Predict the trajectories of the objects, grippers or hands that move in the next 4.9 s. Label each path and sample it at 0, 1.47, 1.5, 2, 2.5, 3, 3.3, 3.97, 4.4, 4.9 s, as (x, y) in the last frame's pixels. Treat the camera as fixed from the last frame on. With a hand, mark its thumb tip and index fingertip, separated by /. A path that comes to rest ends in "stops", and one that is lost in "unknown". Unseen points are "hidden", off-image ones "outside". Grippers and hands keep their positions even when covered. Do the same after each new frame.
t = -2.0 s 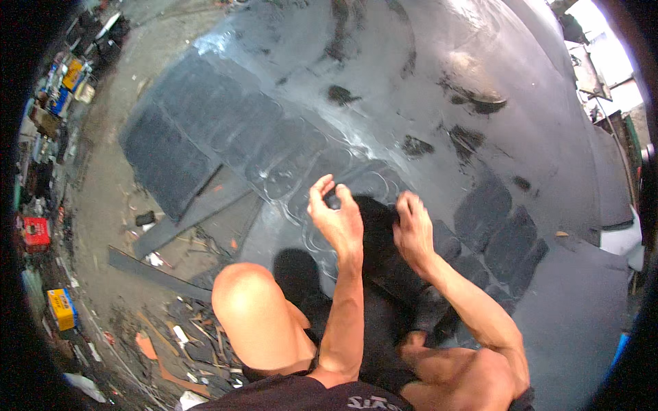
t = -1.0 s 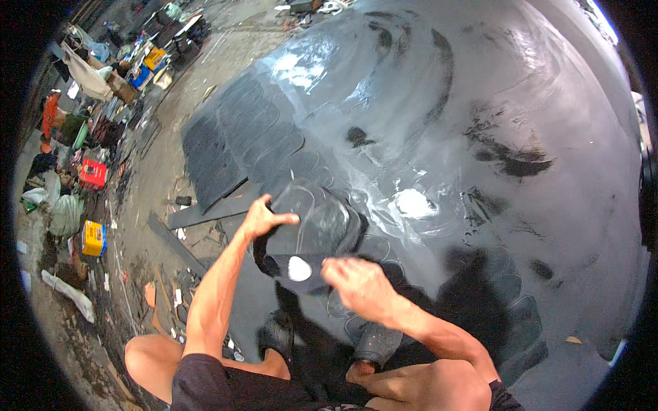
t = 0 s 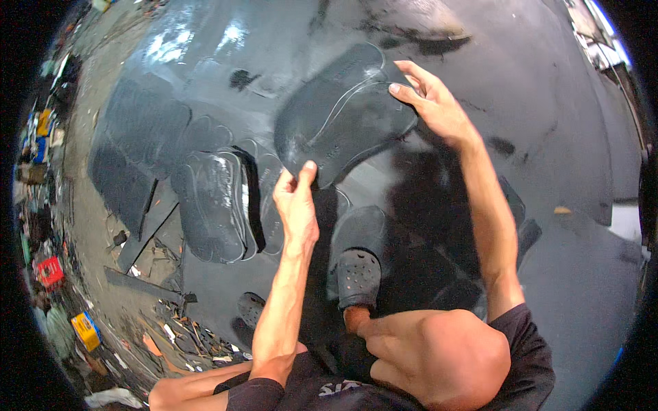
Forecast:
black rubber sole sheet: (344, 113) (376, 144) stops
black rubber sole sheet: (214, 203) (214, 203) (214, 203) (210, 209) (296, 107) (319, 107) (317, 110) (311, 109) stops
black rubber sole sheet: hidden hidden hidden hidden (220, 204) (220, 204) (220, 204) (220, 204) (230, 189) (227, 207)
left hand: (311, 164)/(311, 158) (268, 205)/(250, 195) (238, 207)/(216, 201) (200, 234)/(195, 230) (280, 174)/(268, 162) (310, 159)/(302, 161) (310, 160)/(295, 163) (274, 187)/(255, 171) (222, 208)/(199, 202) (208, 220)/(204, 212)
right hand: (394, 89)/(388, 73) (356, 155)/(365, 120) (349, 172)/(357, 136) (282, 176)/(270, 146) (336, 72)/(332, 53) (349, 75)/(343, 59) (353, 72)/(347, 51) (312, 96)/(323, 67) (323, 154)/(331, 118) (216, 181)/(188, 157)

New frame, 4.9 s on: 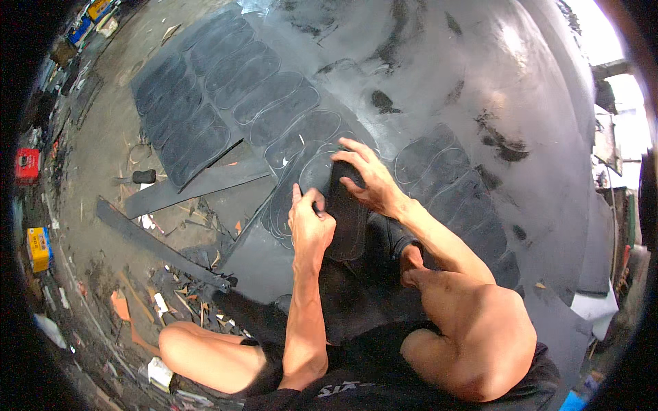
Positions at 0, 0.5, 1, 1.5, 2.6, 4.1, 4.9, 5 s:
black rubber sole sheet: (347, 211) (368, 254) (328, 266) (396, 105) stops
black rubber sole sheet: hidden hidden hidden hidden (315, 206) (349, 211) (391, 147) (417, 114)
black rubber sole sheet: hidden hidden hidden hidden hidden hidden (398, 240) (403, 227)
left hand: (316, 214)/(318, 205) (318, 267)/(312, 230) (239, 228)/(261, 228) (370, 144)/(343, 141) (376, 160)/(367, 133) (285, 277)/(273, 259) (393, 243)/(381, 235) (396, 248)/(390, 235)
right hand: (347, 184)/(340, 150) (422, 248)/(395, 234) (401, 251)/(379, 253) (427, 98)/(424, 81) (389, 109)/(389, 83) (378, 173)/(369, 164) (432, 177)/(418, 169) (449, 151)/(438, 144)

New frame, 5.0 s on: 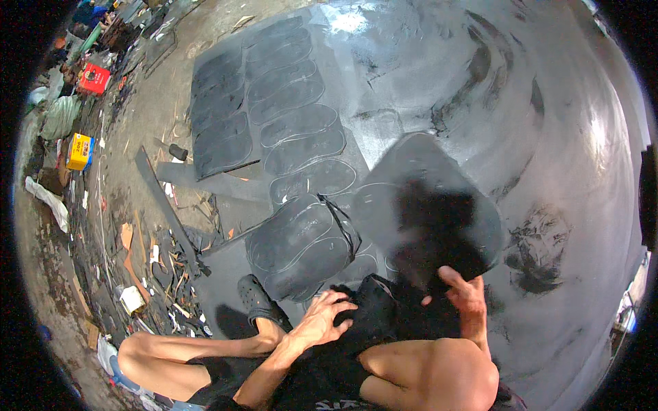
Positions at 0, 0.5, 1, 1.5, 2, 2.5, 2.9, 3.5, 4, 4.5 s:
black rubber sole sheet: (427, 211) (508, 199) (399, 116) (402, 127) (401, 120) (399, 129) (392, 135) stops
black rubber sole sheet: (368, 308) (366, 304) (366, 304) (366, 304) (366, 304) (366, 304) (366, 304) (366, 304) (433, 202) (406, 71)
left hand: (350, 322)/(353, 308) (371, 164)/(348, 138) (365, 150)/(361, 148) (365, 164)/(364, 166) (363, 153)/(358, 154) (369, 164)/(366, 169) (370, 169)/(367, 138) (353, 155)/(348, 123) (364, 110)/(375, 123) (357, 85)/(355, 71)
right hand: (445, 267)/(444, 249) (491, 248)/(499, 231) (440, 127)/(450, 102) (440, 127)/(441, 112) (438, 121)/(439, 106) (438, 129)/(440, 115) (395, 128)/(400, 102) (369, 224)/(389, 201) (485, 230)/(502, 207) (480, 101)/(493, 86)

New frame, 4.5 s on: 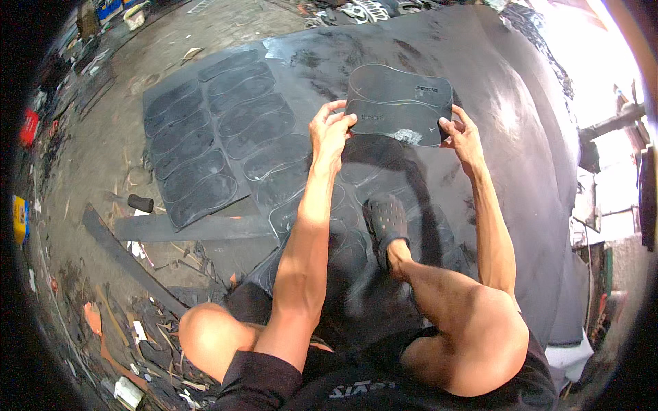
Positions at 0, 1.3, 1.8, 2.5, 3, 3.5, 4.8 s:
black rubber sole sheet: (399, 105) (339, 105) stops
black rubber sole sheet: hidden hidden (328, 240) (316, 269) (355, 183) (334, 110) (310, 79)
left hand: (356, 116)/(347, 104) (312, 144)/(301, 125) (308, 176)/(295, 163) (301, 302)/(284, 296) (349, 200)/(340, 183) (318, 134)/(308, 134) (288, 104)/(277, 107)
right hand: (442, 120)/(445, 107) (359, 104)/(359, 89) (321, 101)/(329, 84) (336, 258)/(313, 243) (375, 192)/(332, 171) (369, 121)/(361, 119) (337, 75)/(338, 67)

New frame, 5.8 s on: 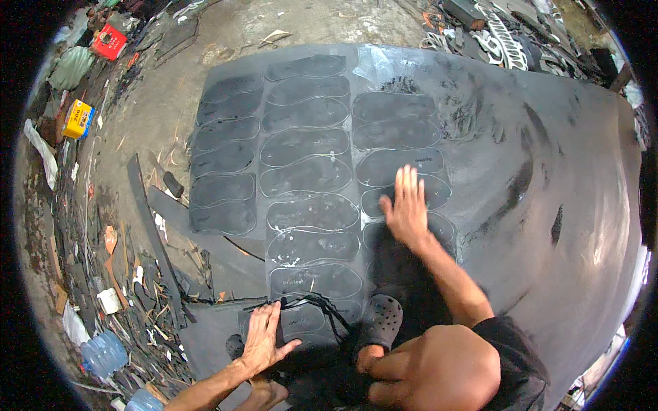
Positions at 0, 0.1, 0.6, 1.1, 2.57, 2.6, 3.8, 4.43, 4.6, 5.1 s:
black rubber sole sheet: (296, 322) (296, 322) (300, 328) (267, 302) (387, 158) (390, 142) (389, 78) (389, 78) (389, 78) hidden
left hand: (300, 343)/(280, 305) (296, 340)/(279, 308) (287, 343)/(279, 326) (206, 303)/(220, 250) (342, 183)/(320, 170) (344, 163)/(330, 156) (353, 94)/(353, 77) (301, 280)/(296, 273) (246, 295)/(245, 293) (258, 321)/(272, 311)
right hand: (383, 199)/(403, 171) (369, 234)/(386, 205) (301, 328)/(288, 314) (339, 273)/(338, 242) (430, 174)/(433, 163) (434, 159)/(437, 148) (379, 79)/(387, 61) (390, 126)/(406, 113) (364, 189)/(381, 168) (330, 320)/(374, 294)

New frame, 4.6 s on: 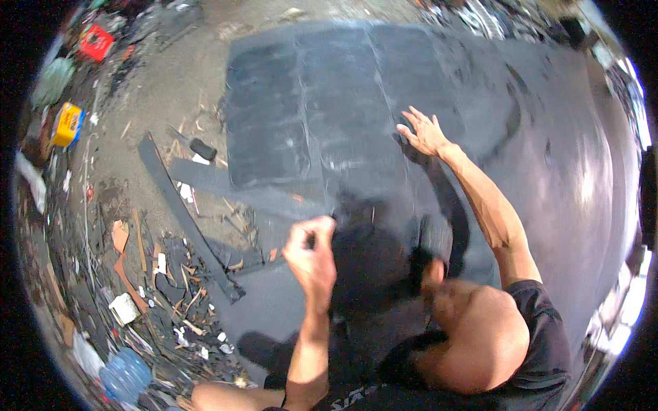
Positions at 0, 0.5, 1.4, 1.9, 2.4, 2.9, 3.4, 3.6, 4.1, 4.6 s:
stack of black rubber sole sheets: (360, 267) (365, 268) (419, 364) (435, 365) (442, 343) stops
black rubber sole sheet: hidden hidden hidden hidden (442, 333) (399, 341) (489, 395) (495, 389) stops
left hand: (326, 224)/(324, 224) (319, 272)/(325, 264) (421, 350)/(437, 311) (445, 359)/(455, 341) (434, 301)/(435, 290) (358, 323)/(353, 305) (467, 393)/(465, 371) (472, 384)/(469, 372) (473, 384)/(470, 378) (470, 383)/(475, 371)
right hand: (400, 129)/(407, 113) (392, 251)/(422, 222) (456, 374)/(436, 373) (392, 384)/(386, 378) (448, 346)/(464, 339) (403, 370)/(408, 365) (509, 392)/(515, 386) (513, 385)/(522, 378) (512, 379)/(519, 374) (506, 374)/(519, 371)

